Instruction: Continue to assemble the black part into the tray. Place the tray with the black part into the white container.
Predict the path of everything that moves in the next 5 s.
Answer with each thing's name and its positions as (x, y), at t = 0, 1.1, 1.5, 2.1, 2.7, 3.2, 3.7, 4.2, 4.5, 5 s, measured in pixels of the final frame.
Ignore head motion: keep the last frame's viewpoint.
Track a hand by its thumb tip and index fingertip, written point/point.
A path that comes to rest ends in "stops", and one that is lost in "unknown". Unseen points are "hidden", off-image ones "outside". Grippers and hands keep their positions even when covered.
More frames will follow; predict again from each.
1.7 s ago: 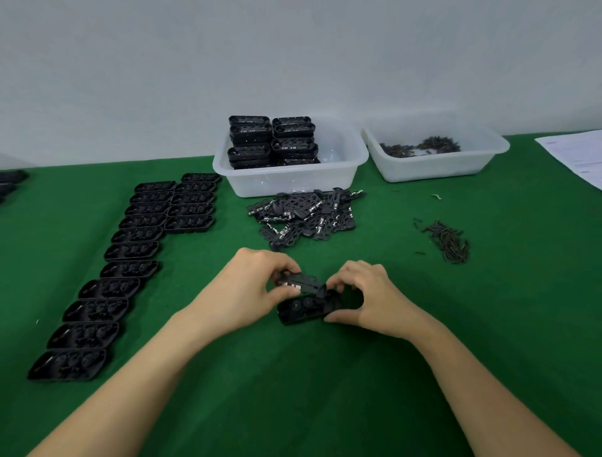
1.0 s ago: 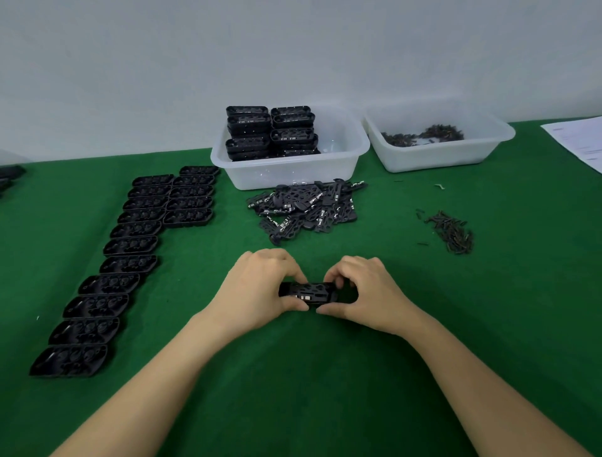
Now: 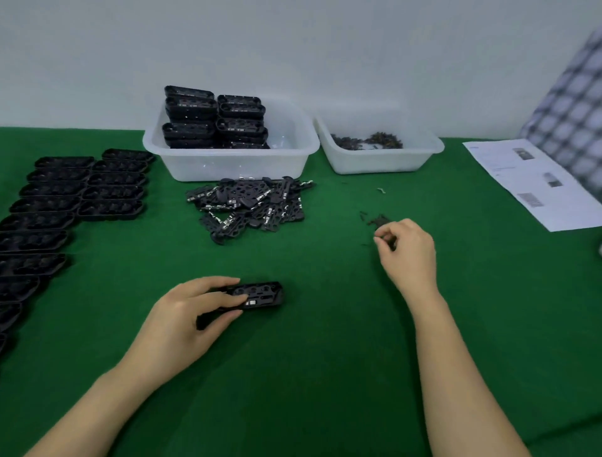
black plastic tray: (245, 298) (238, 287) (237, 285) (244, 284) (242, 283) (242, 285) (240, 282) (241, 209) (241, 183) (240, 149)
black insert with metal contacts: (250, 296) (240, 287) (239, 285) (244, 283) (244, 283) (244, 285) (242, 282) (245, 207) (243, 182) (241, 147)
left hand: (237, 317)/(245, 300) (228, 305)/(235, 292) (228, 304)/(235, 290) (228, 302)/(235, 289) (228, 300)/(235, 288) (228, 300)/(233, 286) (228, 299)/(233, 285) (234, 222)/(238, 210) unknown
right hand: (377, 238)/(376, 235) (249, 284)/(251, 282) (252, 284)/(261, 276) (255, 287)/(270, 273) (254, 283)/(271, 273) (268, 272)/(276, 270) (264, 253)/(276, 257) (320, 224)/(314, 240) unknown

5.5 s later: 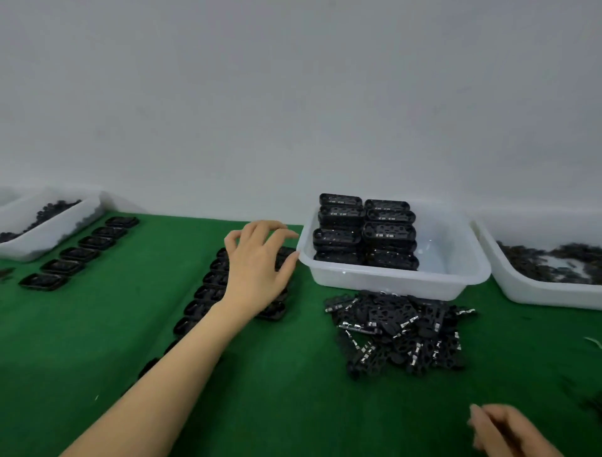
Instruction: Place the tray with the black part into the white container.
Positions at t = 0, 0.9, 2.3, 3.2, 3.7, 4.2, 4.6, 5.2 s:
black plastic tray: (263, 310) (273, 330) outside outside outside outside outside outside
black insert with metal contacts: hidden hidden (415, 429) (387, 455) outside outside outside outside

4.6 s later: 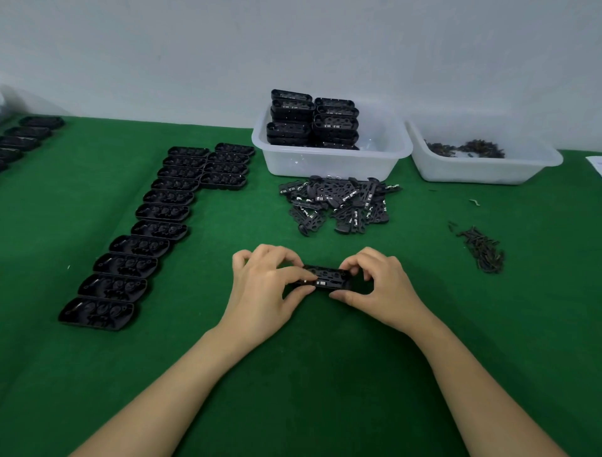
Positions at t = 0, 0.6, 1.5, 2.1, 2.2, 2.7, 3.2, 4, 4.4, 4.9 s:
black plastic tray: (323, 279) (326, 278) (319, 275) (317, 273) (316, 273) (317, 273) (320, 273) (322, 273) (321, 265) (344, 137)
black insert with metal contacts: (325, 278) (328, 278) (322, 274) (319, 273) (319, 273) (319, 273) (322, 273) (324, 272) (324, 265) (345, 139)
small dark pin: hidden hidden (438, 206) (333, 276) (331, 276) hidden hidden hidden hidden hidden
left hand: (311, 287)/(314, 277) (315, 292)/(321, 283) (309, 289)/(316, 279) (308, 287)/(315, 279) (308, 287)/(315, 279) (309, 286)/(316, 278) (310, 287)/(316, 278) (309, 287)/(316, 279) (310, 282)/(320, 272) (335, 148)/(340, 138)
right hand: (326, 293)/(337, 269) (330, 293)/(337, 272) (440, 205)/(438, 206) (331, 274)/(336, 273) (330, 274)/(335, 273) (328, 273)/(341, 270) (335, 278)/(342, 262) (339, 274)/(341, 266) (370, 247)/(367, 251) (371, 249)/(371, 252)

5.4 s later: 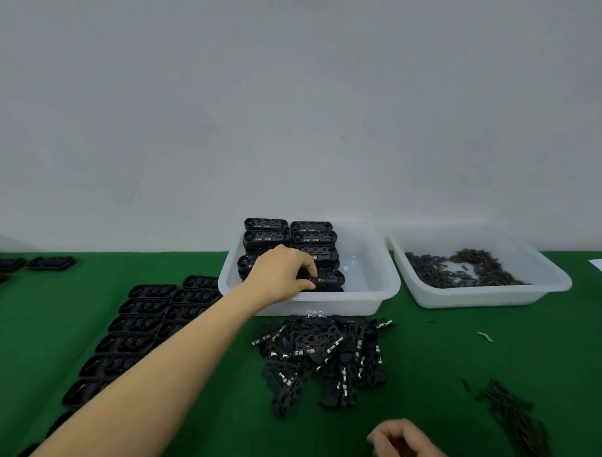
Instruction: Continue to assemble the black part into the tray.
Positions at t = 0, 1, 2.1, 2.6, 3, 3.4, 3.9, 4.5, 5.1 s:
black insert with metal contacts: hidden hidden hidden hidden hidden hidden hidden (350, 452) outside

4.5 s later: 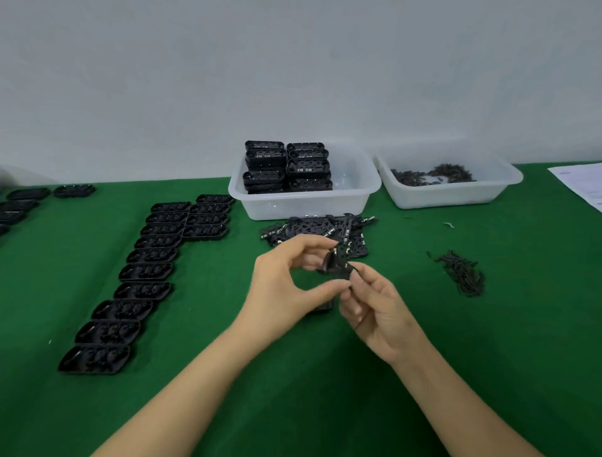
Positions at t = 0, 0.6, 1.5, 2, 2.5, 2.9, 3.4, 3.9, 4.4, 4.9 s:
black plastic tray: (320, 305) (320, 305) (320, 305) (313, 304) (315, 302) (306, 301) (305, 302) (301, 303) (291, 299) (294, 301)
black insert with metal contacts: (336, 264) (338, 272) (302, 273) (315, 299) (318, 300) (306, 301) (308, 301) (304, 303) (299, 297) (300, 298)
left hand: (349, 288)/(340, 249) (342, 272)/(351, 259) (310, 288)/(303, 257) (312, 298)/(322, 283) (320, 295)/(331, 282) (308, 313)/(301, 289) (295, 318)/(298, 310) (295, 326)/(294, 301) (291, 315)/(282, 305) (290, 314)/(281, 309)
right hand: (346, 276)/(342, 272) (342, 289)/(332, 278) (310, 318)/(323, 280) (312, 315)/(321, 288) (312, 312)/(324, 287) (312, 312)/(323, 290) (312, 312)/(319, 288) (429, 250)/(441, 248) (303, 285)/(306, 286) (310, 293)/(313, 292)

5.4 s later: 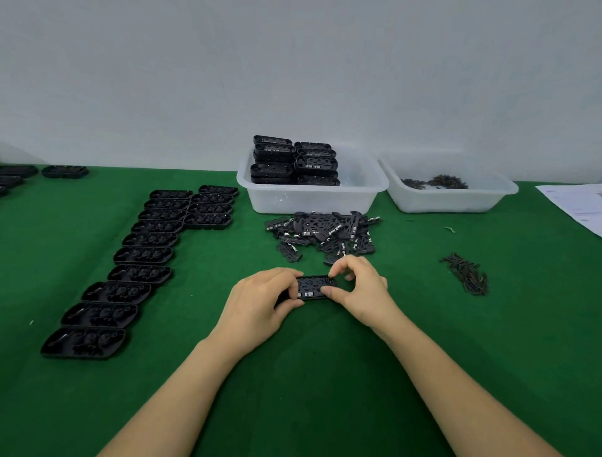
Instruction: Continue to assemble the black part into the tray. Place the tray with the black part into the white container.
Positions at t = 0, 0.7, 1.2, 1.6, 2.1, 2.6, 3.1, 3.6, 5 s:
black plastic tray: (309, 287) (312, 288) (311, 289) (310, 286) (306, 286) hidden hidden hidden (274, 135)
black insert with metal contacts: (311, 287) (313, 288) (313, 288) (311, 285) (308, 286) hidden hidden hidden (274, 134)
left hand: (298, 305)/(290, 298) (298, 304)/(291, 297) (297, 299)/(291, 294) (295, 300)/(289, 292) (301, 297)/(301, 271) unknown
right hand: (316, 287)/(328, 276) (310, 287)/(320, 277) (313, 309)/(321, 280) (317, 301)/(321, 278) (317, 285)/(319, 257) unknown

